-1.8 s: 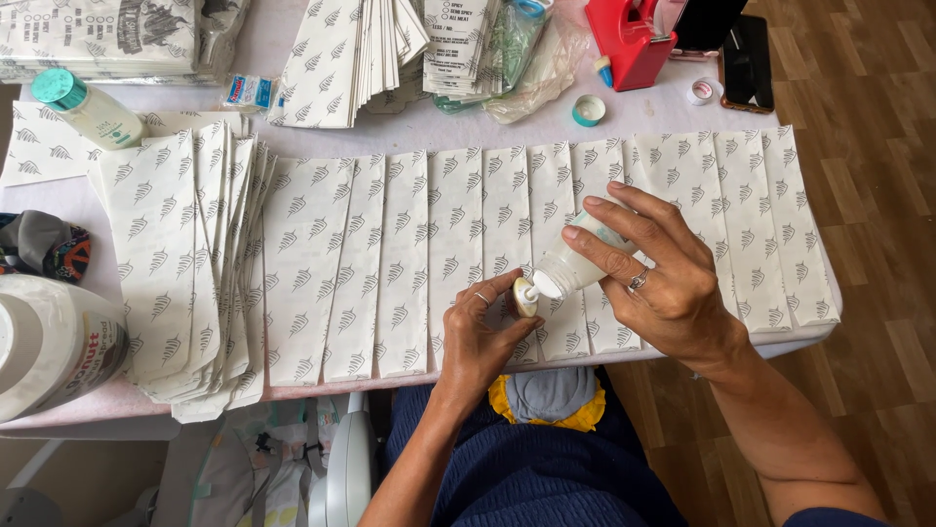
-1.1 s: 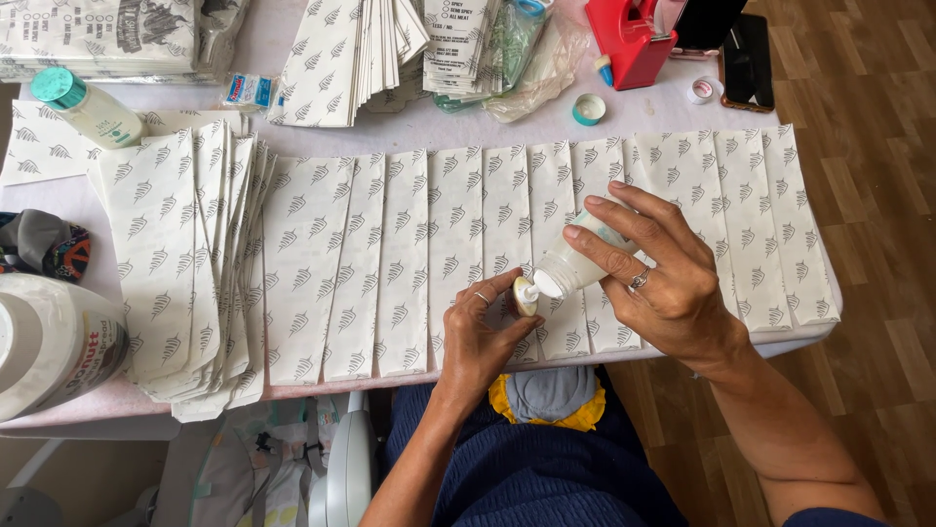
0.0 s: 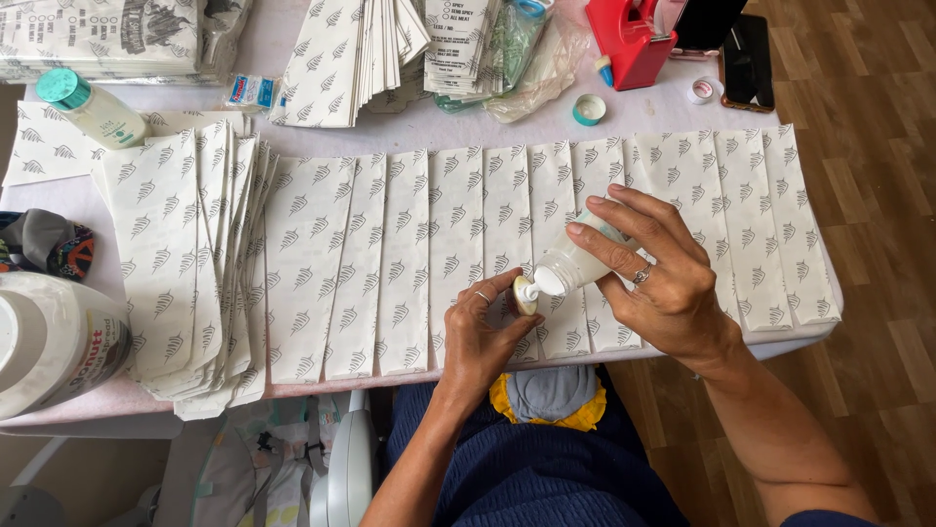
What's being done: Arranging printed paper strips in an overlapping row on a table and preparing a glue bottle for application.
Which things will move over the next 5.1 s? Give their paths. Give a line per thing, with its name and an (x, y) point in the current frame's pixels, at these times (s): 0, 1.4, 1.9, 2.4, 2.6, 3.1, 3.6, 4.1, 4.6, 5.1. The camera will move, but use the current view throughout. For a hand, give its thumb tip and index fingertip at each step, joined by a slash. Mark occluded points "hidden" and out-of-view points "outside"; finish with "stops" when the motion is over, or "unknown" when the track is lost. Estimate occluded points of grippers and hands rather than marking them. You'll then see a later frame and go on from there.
translucent white plastic glue jar: (582, 253) (574, 263) (574, 263) (574, 264) (573, 263) (574, 266) (583, 271) stops
right hand: (608, 236)/(577, 228) (566, 267)/(567, 233) (567, 272)/(567, 233) (567, 272)/(567, 234) (567, 271)/(568, 234) (568, 275)/(567, 236) (570, 294)/(571, 240) (570, 299)/(573, 242) stops

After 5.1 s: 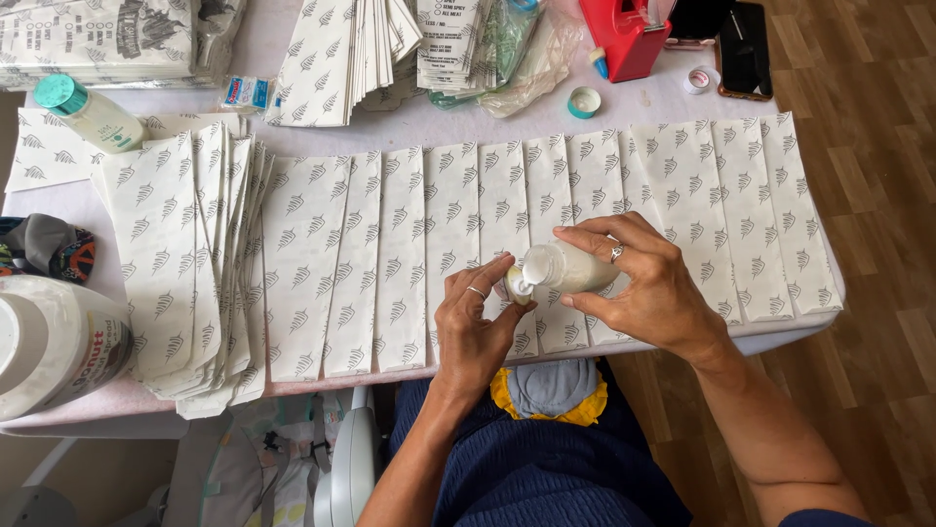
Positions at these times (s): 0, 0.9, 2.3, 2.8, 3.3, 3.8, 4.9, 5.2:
translucent white plastic glue jar: (572, 265) (585, 262) (582, 193) (578, 96) (561, 90) stops
small yellowish glue squeeze bottle: (519, 285) (530, 290) (505, 271) (500, 250) (480, 110) (474, 109) stops
left hand: (532, 299)/(510, 259) (553, 318)/(531, 265) (525, 300)/(510, 245) (526, 274)/(504, 220) (498, 130)/(459, 60) (492, 135)/(452, 74) (539, 122)/(517, 74) (571, 110)/(532, 48)
right hand: (565, 296)/(558, 234) (569, 301)/(570, 229) (588, 231)/(562, 164) (558, 130)/(588, 72) (543, 121)/(575, 60) (570, 103)/(566, 36) (569, 94)/(556, 54) (566, 94)/(550, 64)

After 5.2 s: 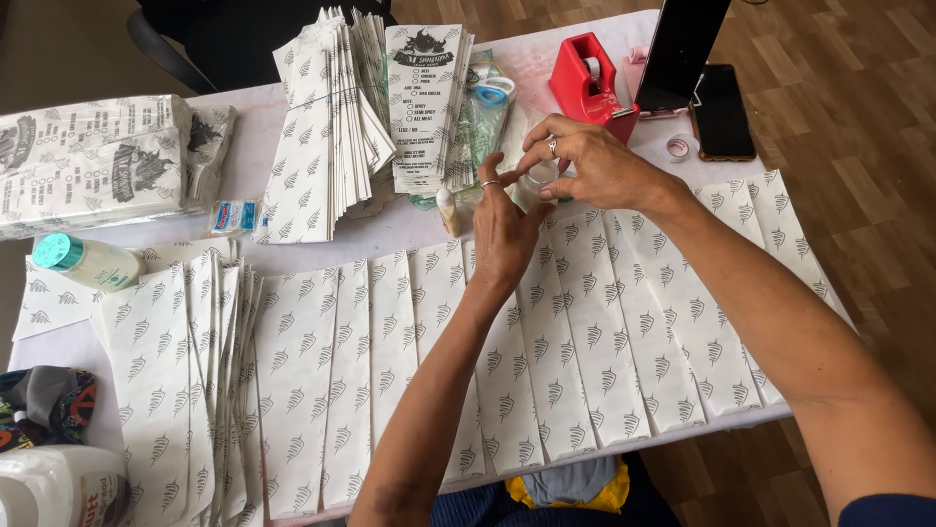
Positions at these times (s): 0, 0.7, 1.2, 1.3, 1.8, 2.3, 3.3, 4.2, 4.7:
teal screw cap: (566, 191) (566, 191) (566, 191) (566, 191) (585, 158) (550, 157) (552, 160) (546, 155) (548, 163)
left hand: (547, 206)/(500, 155) (548, 206)/(504, 149) (545, 208)/(501, 148) (548, 220)/(506, 151) (552, 213)/(508, 162) (561, 201)/(521, 169) (558, 201)/(505, 147) stops
right hand: (538, 199)/(518, 174) (557, 224)/(540, 174) (583, 223)/(576, 180) (591, 207)/(589, 162) (576, 172)/(571, 127) (541, 171)/(541, 140) (544, 179)/(537, 119) (518, 177)/(535, 99) (553, 199)/(537, 145)

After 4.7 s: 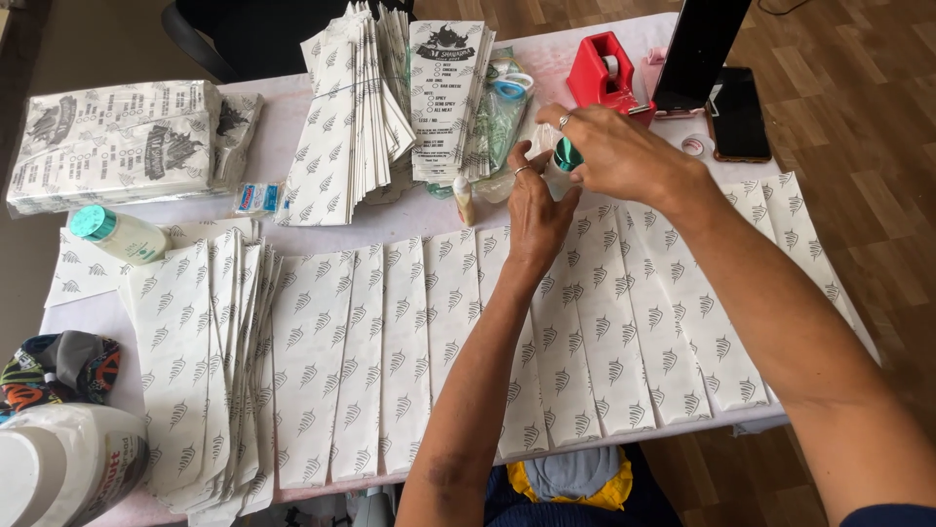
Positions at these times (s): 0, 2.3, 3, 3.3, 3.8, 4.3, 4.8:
right hand: (570, 189)/(557, 135) (584, 489)/(591, 440) (595, 484)/(602, 502) (596, 492)/(596, 468) (654, 494)/(674, 500) (605, 143)/(615, 124) (596, 128)/(597, 126)

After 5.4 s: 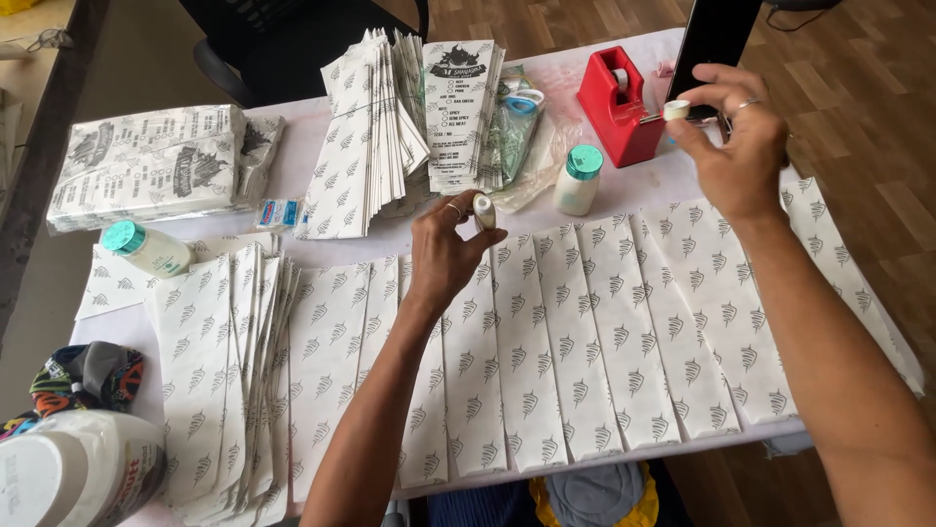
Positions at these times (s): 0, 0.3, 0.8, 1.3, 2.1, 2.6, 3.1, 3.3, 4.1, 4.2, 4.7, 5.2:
small yellowish glue squeeze bottle: (484, 214) (523, 301) outside outside outside outside outside outside outside outside stops
blue and white nozzle cap: (676, 111) (732, 183) (810, 499) outside outside outside outside outside outside outside outside outside
left hand: (503, 236)/(481, 195) (547, 326)/(518, 285) outside outside outside outside outside outside outside outside outside outside
right hand: (674, 121)/(683, 101) (719, 198)/(741, 171) outside/(789, 474) outside outside outside outside outside outside outside outside outside

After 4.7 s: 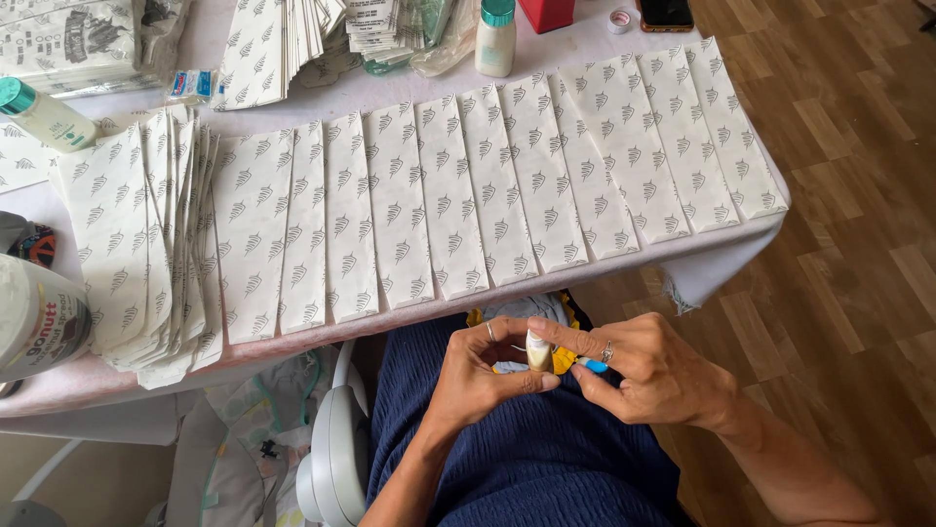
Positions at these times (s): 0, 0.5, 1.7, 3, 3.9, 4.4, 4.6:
small yellowish glue squeeze bottle: (538, 350) (535, 349) (545, 345) (553, 345) (551, 371) stops
blue and white nozzle cap: (594, 366) (609, 367) (602, 373) (569, 335) (599, 347) (605, 323) (606, 335)
left hand: (560, 387)/(546, 333) (556, 386)/(546, 328) (563, 380)/(554, 320) (562, 373)/(558, 325) (562, 346)/(589, 375) (576, 346)/(584, 373) (569, 342)/(588, 378)
right hand: (579, 363)/(538, 321) (592, 371)/(555, 337) (585, 377)/(547, 329) (581, 339)/(546, 303) (608, 353)/(613, 302) (604, 342)/(593, 284) (603, 352)/(596, 299)

